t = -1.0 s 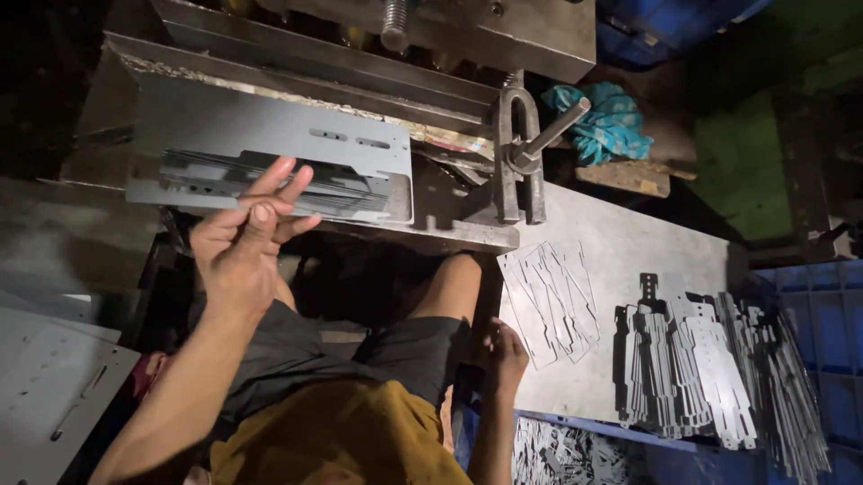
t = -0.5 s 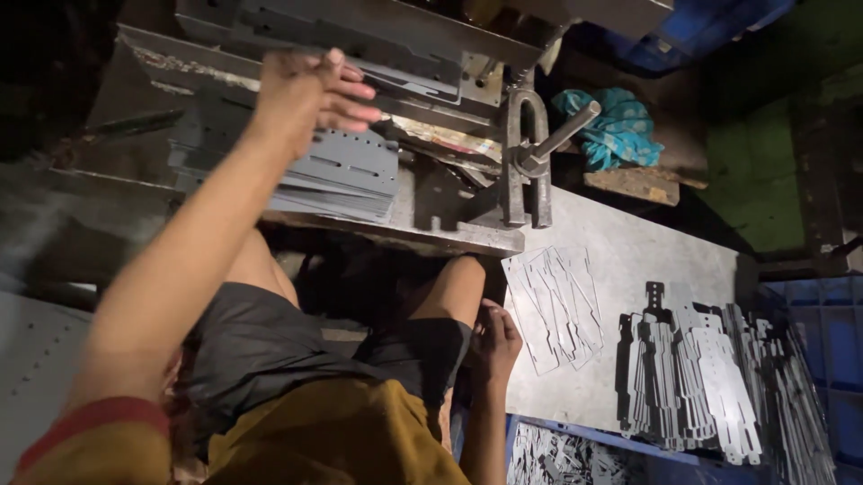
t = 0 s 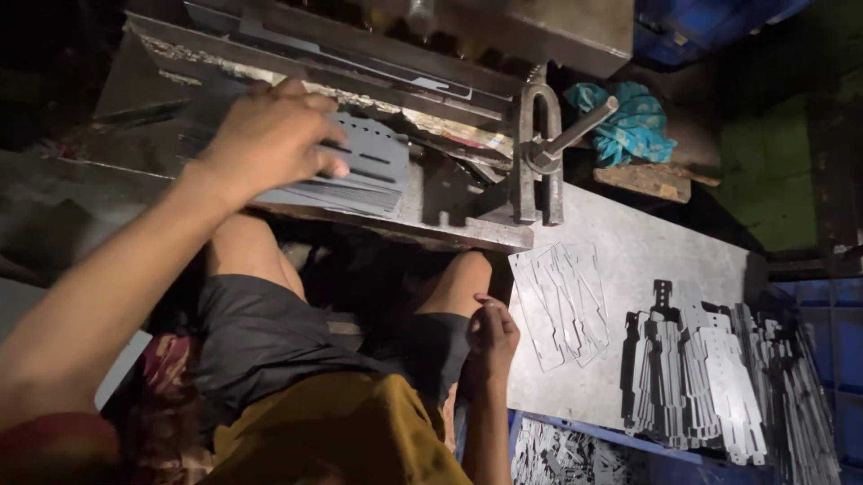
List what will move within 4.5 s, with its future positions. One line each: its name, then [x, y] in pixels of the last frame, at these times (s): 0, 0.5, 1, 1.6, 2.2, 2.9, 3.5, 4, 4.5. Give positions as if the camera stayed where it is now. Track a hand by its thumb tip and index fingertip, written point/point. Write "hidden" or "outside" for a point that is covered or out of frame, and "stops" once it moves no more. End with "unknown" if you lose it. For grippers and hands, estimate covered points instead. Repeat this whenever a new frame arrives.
grey metal sheet with large cut-out: [357, 65] [349, 82] [516, 281] [552, 306] [537, 311] stops
grey perforated rectangular metal sheet: [297, 145] [136, 189] [356, 46] [359, 61] [359, 61] [318, 56] [318, 52] [321, 53] [327, 53]
left hand: [348, 173]/[345, 138] [154, 219]/[168, 225] [354, 52]/[374, 87] [318, 281]/[320, 298] [286, 225]/[275, 175] [247, 200]/[267, 172] [246, 58]/[275, 74] [232, 42]/[260, 52] [206, 36]/[250, 35]
right hand: [490, 305]/[476, 299] [429, 129]/[406, 127] [590, 366]/[563, 362] [573, 358]/[558, 351] [398, 249]/[388, 244] [396, 72]/[374, 86] [394, 69]/[368, 83] stops

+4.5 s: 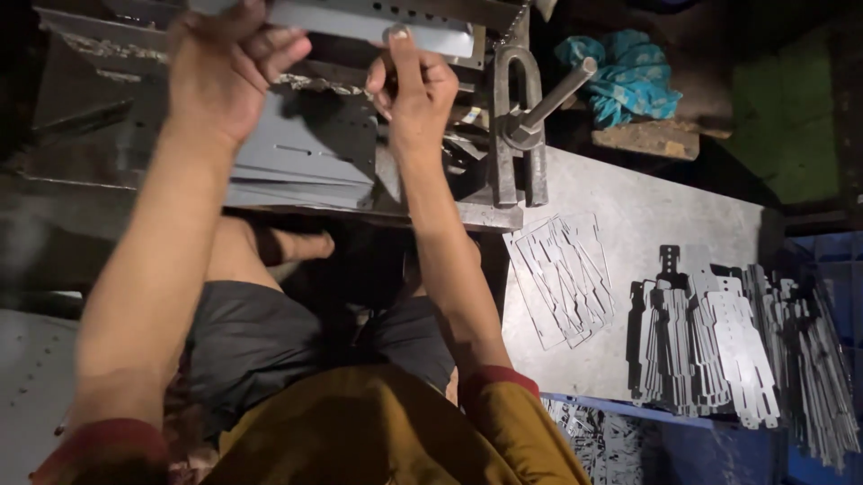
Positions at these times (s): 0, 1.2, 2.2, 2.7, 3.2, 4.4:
grey perforated rectangular metal sheet: [337, 19] [328, 65] [276, 146] [273, 157] hidden hidden
narrow slotted metal bracket: hidden hidden hidden hidden [228, 207] [477, 359]
left hand: [196, 3]/[246, 1] [265, 87]/[274, 76] [125, 145]/[123, 143] [125, 160]/[131, 167] [192, 279]/[202, 260] [491, 376]/[503, 364]
right hand: [405, 36]/[377, 58] [397, 92]/[392, 94] [408, 94]/[411, 96] unknown

